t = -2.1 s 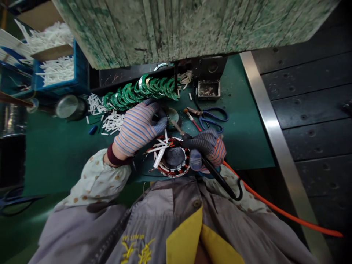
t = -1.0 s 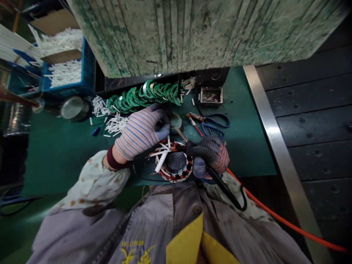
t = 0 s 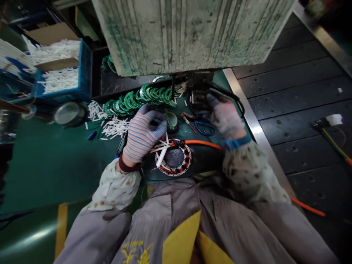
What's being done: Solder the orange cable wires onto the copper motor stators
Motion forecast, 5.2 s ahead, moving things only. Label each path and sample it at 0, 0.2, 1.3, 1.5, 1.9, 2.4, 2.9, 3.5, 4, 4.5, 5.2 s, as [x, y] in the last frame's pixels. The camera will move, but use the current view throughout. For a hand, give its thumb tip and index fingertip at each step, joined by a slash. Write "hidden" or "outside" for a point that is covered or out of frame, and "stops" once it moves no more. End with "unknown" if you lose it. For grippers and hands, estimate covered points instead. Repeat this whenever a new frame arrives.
copper motor stator with orange cable: [174, 158] [174, 158] [172, 156] [186, 159] [296, 134] [341, 172] stops
black soldering iron: [209, 108] [205, 96] stops
curved green circuit board: hidden hidden hidden hidden hidden hidden hidden [112, 79] [133, 98] [152, 114] [172, 118]
curved green circuit board: hidden hidden hidden hidden hidden hidden hidden [87, 75] [127, 110] [152, 131] [152, 131]
small red-handled brush: [190, 125] [190, 125] [190, 125] [190, 125] [190, 125] [190, 125] [191, 123] [191, 127] [189, 130] [191, 131] [183, 130]
left hand: [164, 121]/[164, 122] [161, 125]/[162, 125] [123, 145]/[128, 139] [124, 142]/[129, 140] [130, 132]/[133, 130] [122, 101]/[133, 101] [126, 94]/[129, 93] [119, 93]/[120, 89] [156, 117]/[158, 118] [133, 121]/[138, 115] [157, 119]/[168, 117]

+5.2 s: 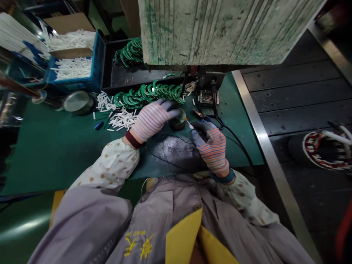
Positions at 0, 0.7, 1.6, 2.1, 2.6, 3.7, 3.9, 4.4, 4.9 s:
copper motor stator with orange cable: hidden hidden hidden [273, 85] [182, 155] [182, 153] [182, 151] [183, 151] [185, 152]
short white insulating sleeve: hidden hidden hidden hidden hidden hidden [171, 118] [177, 119] [179, 119]
left hand: [166, 114]/[176, 113] [172, 116]/[177, 116] [165, 148]/[180, 148] [175, 147]/[179, 146] [157, 143]/[159, 139] [173, 112]/[176, 117] [179, 116]/[175, 117] [184, 118]/[181, 119] [187, 118]/[181, 119]

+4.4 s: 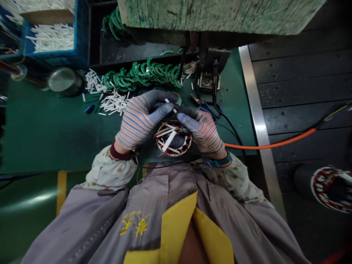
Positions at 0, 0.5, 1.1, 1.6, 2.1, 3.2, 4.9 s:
black soldering iron: [215, 79] [215, 79] [215, 79] [215, 79] [215, 79] [234, 81] [206, 133]
short white insulating sleeve: [169, 103] [170, 103] [173, 105] [174, 106] [185, 114] hidden hidden
left hand: [176, 103]/[174, 104] [179, 102]/[173, 103] [186, 107]/[177, 102] [183, 107]/[176, 103] [204, 115]/[183, 116] [175, 118]/[170, 120] [170, 109]/[169, 110]
right hand: [172, 115]/[173, 117] [178, 116]/[180, 122] [180, 115]/[179, 123] [182, 114]/[181, 125] [183, 129]/[180, 127] [208, 84]/[202, 86] [187, 134]/[181, 128]

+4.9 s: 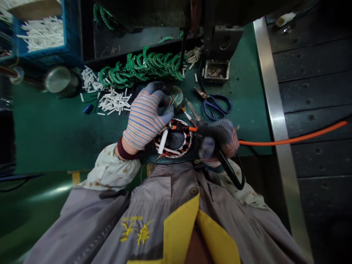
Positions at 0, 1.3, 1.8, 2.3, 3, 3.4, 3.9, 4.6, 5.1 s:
black soldering iron: [212, 132] [198, 114] [202, 134] [207, 126] [189, 105] [204, 129] [203, 128] [214, 122] [191, 108]
left hand: [170, 105]/[169, 107] [169, 104]/[168, 105] [170, 106]/[167, 105] [171, 104]/[168, 104] [169, 101]/[168, 102] [167, 103]/[167, 103] [169, 103]/[166, 104] [170, 101]/[167, 104] [169, 100]/[166, 100]
right hand: [189, 133]/[183, 126] [181, 122]/[176, 116] [182, 137]/[180, 135] [186, 127]/[180, 124] [176, 99]/[176, 95] [193, 141]/[184, 133] [192, 141]/[182, 133] [199, 136]/[189, 130] [181, 107]/[175, 96]

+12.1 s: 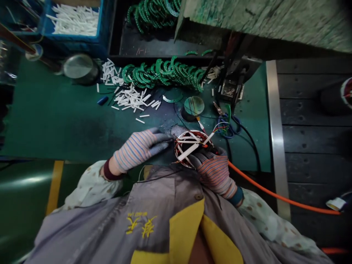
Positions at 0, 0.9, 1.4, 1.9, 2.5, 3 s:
copper motor stator with orange cable: [191, 149] [347, 160] outside outside stops
copper motor stator with orange cable: hidden outside [339, 126] [253, 173] [194, 157] [194, 156]
left hand: [163, 141]/[167, 136] [168, 92]/[165, 83] [195, 101]/[195, 100] [148, 102]/[147, 101] [148, 100]/[145, 94] [191, 145]/[185, 138]
right hand: [193, 161]/[181, 154] [310, 158]/[318, 167] [306, 131]/[328, 134] [249, 176]/[245, 170] [219, 154]/[211, 144] unknown

